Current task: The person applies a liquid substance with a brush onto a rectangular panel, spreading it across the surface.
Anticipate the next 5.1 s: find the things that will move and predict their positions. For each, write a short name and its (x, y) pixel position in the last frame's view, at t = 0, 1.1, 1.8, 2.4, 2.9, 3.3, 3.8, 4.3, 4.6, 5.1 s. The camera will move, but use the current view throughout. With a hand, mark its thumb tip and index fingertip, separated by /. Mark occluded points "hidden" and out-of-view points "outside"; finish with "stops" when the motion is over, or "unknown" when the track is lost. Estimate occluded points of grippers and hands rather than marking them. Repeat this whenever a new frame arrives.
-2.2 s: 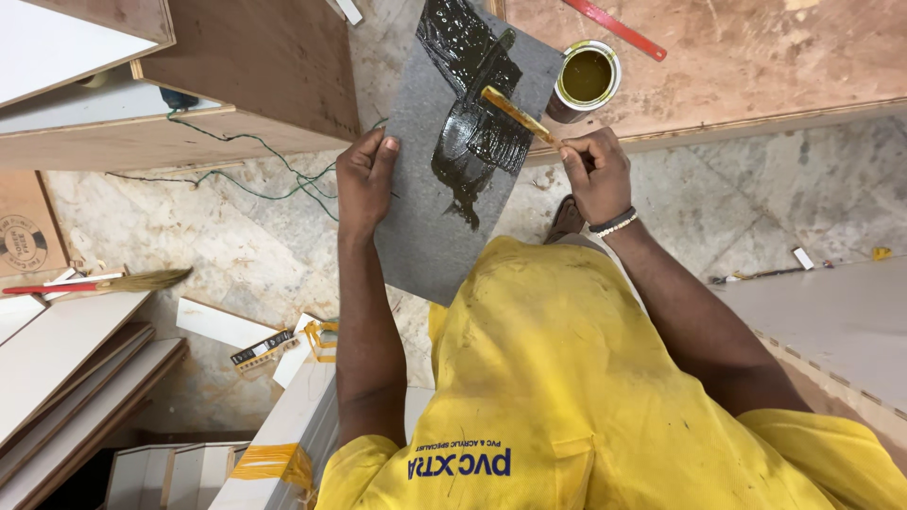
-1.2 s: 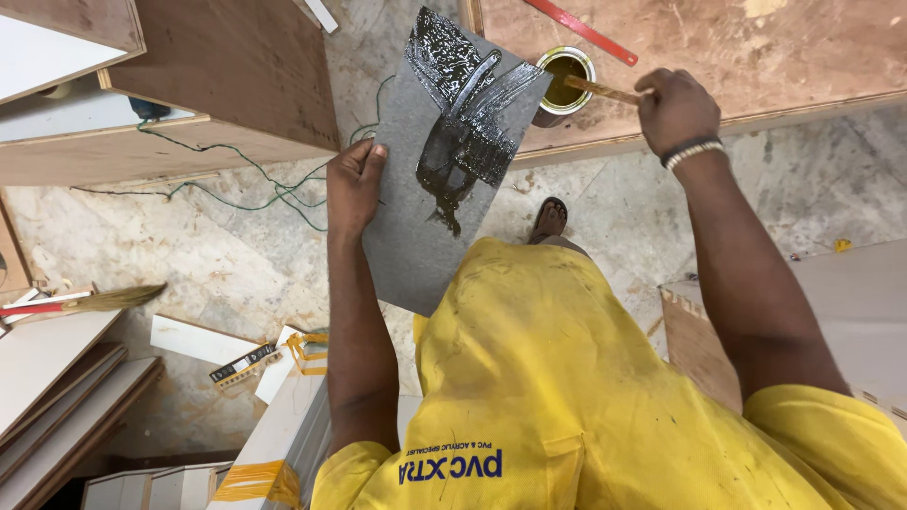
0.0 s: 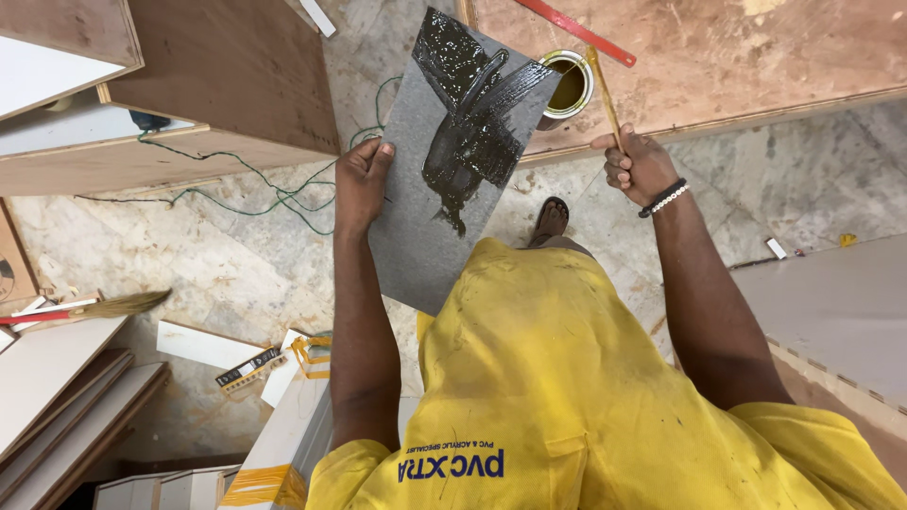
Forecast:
grey rectangular laminate panel: (451, 159) (444, 159) (444, 157) (447, 159) (447, 168) (456, 177) (464, 175) (461, 178) (459, 177) (455, 174)
thin wooden glue spreader stick: (607, 102) (523, 157) (575, 98) (541, 118) (556, 103) (557, 90) (553, 46) (542, 57) (558, 88) (558, 123)
left hand: (390, 145)/(399, 146) (385, 150)/(392, 150) (384, 148)/(390, 145) (386, 148)/(394, 145) (389, 154)/(399, 149) (394, 159)/(404, 152) (405, 162)/(414, 159) (402, 159)/(411, 156) (398, 159)/(407, 150) (394, 155)/(402, 146)
right hand: (625, 125)/(598, 146) (561, 185)/(552, 177) (599, 141)/(588, 134) (590, 127)/(580, 116) (604, 99)/(597, 96) (605, 87)/(599, 85) (617, 53)/(602, 46) (603, 56)/(592, 53) (609, 87)/(603, 84) (609, 130)/(599, 119)

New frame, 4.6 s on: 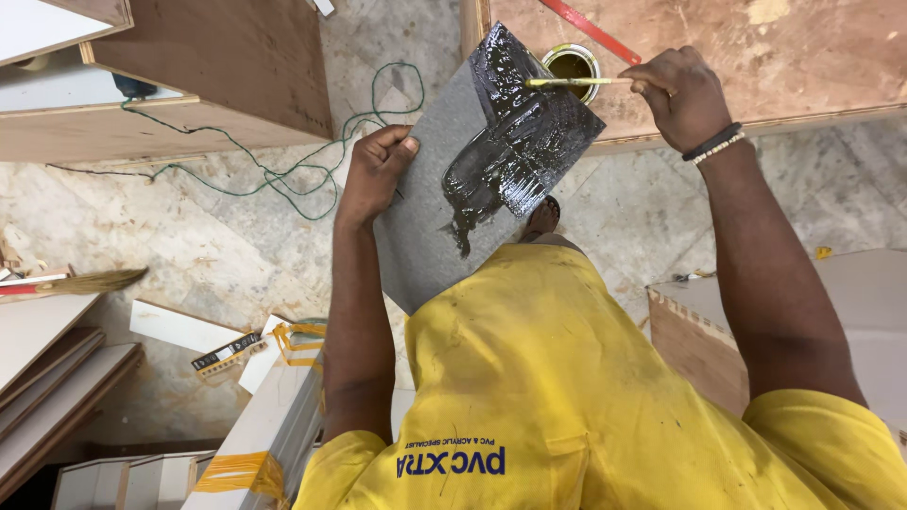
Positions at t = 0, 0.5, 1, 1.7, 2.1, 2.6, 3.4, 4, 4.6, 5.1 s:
grey rectangular laminate panel: (476, 166) (471, 163) (461, 128) (434, 136) (445, 101) (474, 139) (475, 139) (478, 130) (485, 135) (482, 139)
thin wooden glue spreader stick: (584, 81) (582, 117) (578, 168) (556, 71) (600, 78) (556, 7) (523, 52) (518, 118) (521, 34) (507, 40)
left hand: (414, 143)/(423, 135) (410, 139)/(419, 129) (397, 137)/(392, 126) (396, 147)/(396, 142) (381, 141)/(387, 134) (415, 130)/(426, 118) (432, 142)/(435, 125) (433, 138)/(435, 120) (442, 137)/(437, 117) (446, 134)/(442, 112)
right hand: (636, 84)/(630, 80) (633, 128)/(624, 116) (612, 192)/(606, 171) (574, 133)/(552, 125) (638, 122)/(633, 97) (605, 50)/(595, 28) (574, 78)/(561, 62) (568, 133)/(556, 119) (573, 68)/(572, 58) (539, 90)/(533, 75)

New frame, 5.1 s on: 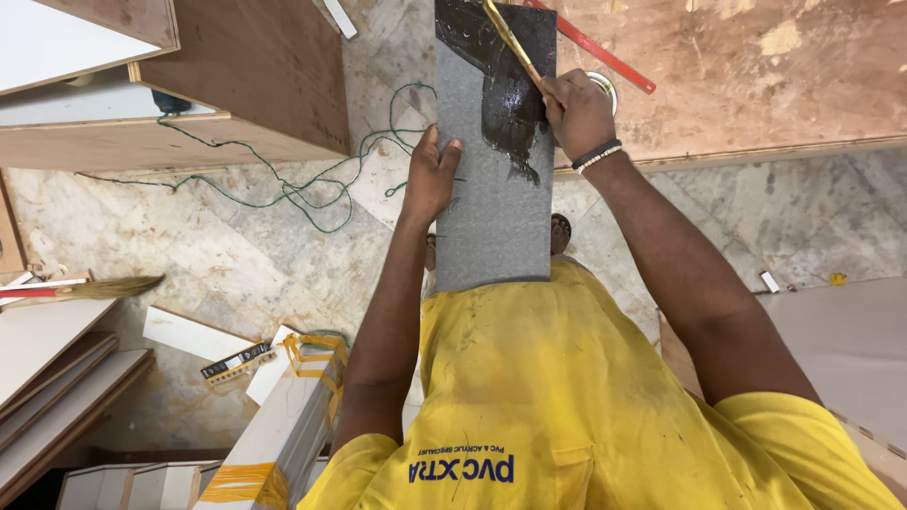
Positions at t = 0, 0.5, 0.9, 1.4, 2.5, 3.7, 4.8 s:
thin wooden glue spreader stick: (519, 50) (486, 60) (468, 73) (505, 72) (479, 102) (522, 100) (578, 105)
left hand: (458, 139)/(454, 118) (458, 138)/(435, 120) (457, 132)/(445, 111) (454, 138)/(442, 114) (462, 175)/(449, 147) (457, 181)/(451, 162) (460, 188)/(446, 159)
right hand: (549, 98)/(543, 83) (524, 104)/(516, 92) (507, 117)/(500, 104) (537, 119)/(531, 104) (509, 156)/(504, 139) (561, 145)/(554, 132) (612, 148)/(612, 143)

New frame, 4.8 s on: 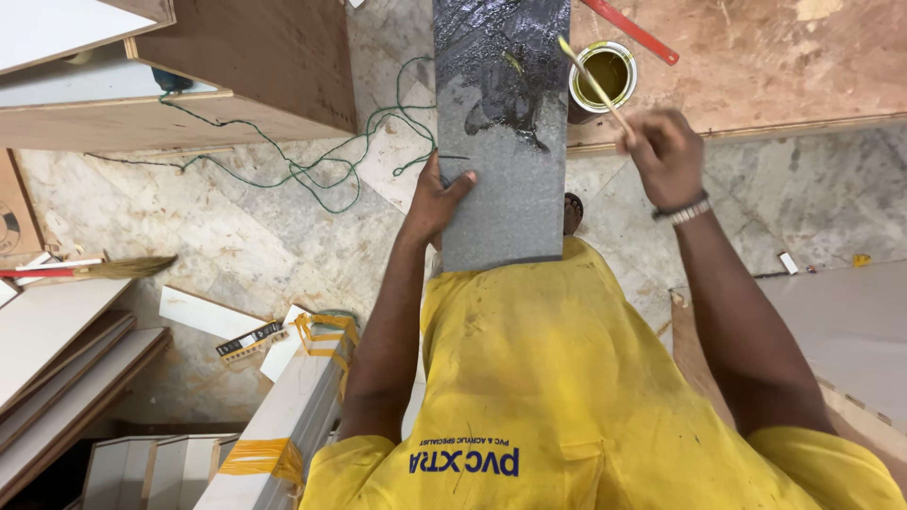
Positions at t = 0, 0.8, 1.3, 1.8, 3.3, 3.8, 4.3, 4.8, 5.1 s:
thin wooden glue spreader stick: (597, 88) (530, 100) (548, 92) (519, 94) (633, 55) (616, 84) (639, 109) (626, 97) (695, 68)
right hand: (631, 134)/(632, 129) (570, 140)/(558, 122) (585, 136)/(581, 123) (549, 142)/(543, 121) (637, 127)/(634, 118) (637, 89)/(645, 93) (663, 141)/(649, 131) (644, 145)/(642, 135) (706, 112)/(711, 94)

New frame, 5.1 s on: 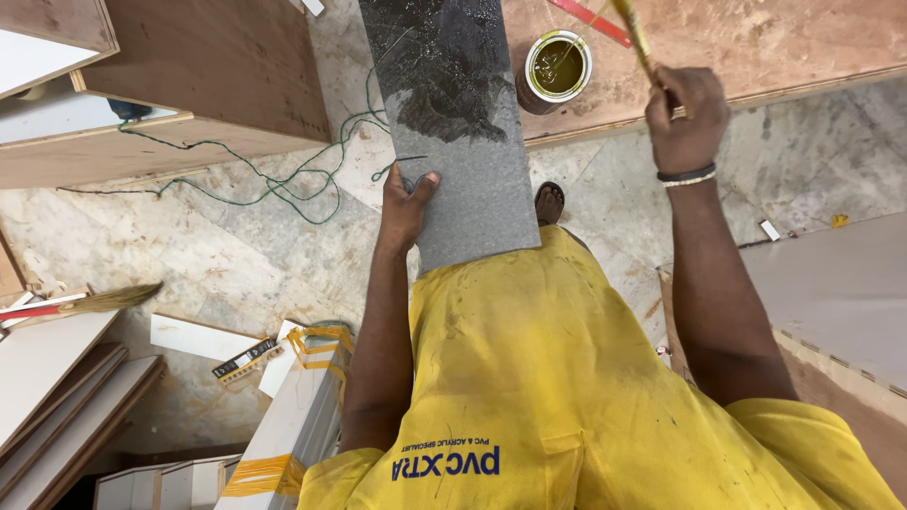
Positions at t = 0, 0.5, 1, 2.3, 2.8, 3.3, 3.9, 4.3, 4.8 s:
thin wooden glue spreader stick: (642, 48) (573, 100) (590, 105) (511, 119) (527, 151) (511, 51) (496, 131) (514, 123) (535, 50)
left hand: (435, 175)/(421, 152) (435, 175)/(422, 154) (436, 176)/(423, 152) (433, 165)/(422, 144) (432, 163)/(422, 139) (431, 165)/(422, 138) (430, 166)/(422, 141) (424, 164)/(419, 145) (420, 186)/(421, 170)
right hand: (659, 89)/(661, 71) (592, 140)/(584, 131) (616, 140)/(592, 126) (562, 149)/(552, 135) (578, 161)/(571, 151) (559, 85)/(546, 69) (550, 141)/(534, 128) (562, 152)/(551, 138) (587, 98)/(571, 71)

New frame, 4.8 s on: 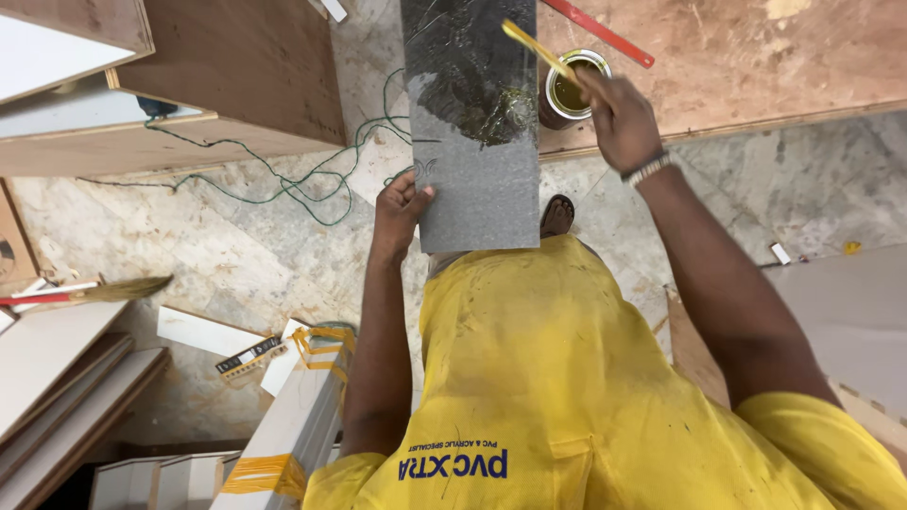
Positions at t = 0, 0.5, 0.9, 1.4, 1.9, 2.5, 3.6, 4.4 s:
grey rectangular laminate panel: (473, 102) (462, 96) (463, 96) (489, 92) (491, 91) (509, 88) (510, 89) (506, 80)
thin wooden glue spreader stick: (547, 55) (518, 85) (509, 163) (503, 83) (475, 140) (504, 74) (486, 95) (487, 122)
left hand: (429, 188)/(431, 171) (417, 178)/(417, 160) (414, 175)/(414, 157) (449, 174)/(449, 161) (460, 173)/(459, 162) (500, 178)/(499, 164) (500, 179)/(499, 169) (497, 174)/(488, 159)
right hand: (597, 103)/(582, 76) (574, 118)/(550, 94) (571, 185)/(543, 163) (554, 120)/(543, 102) (519, 180)/(511, 165) (525, 140)/(519, 113) (530, 143)/(515, 122) (529, 167)/(518, 143)

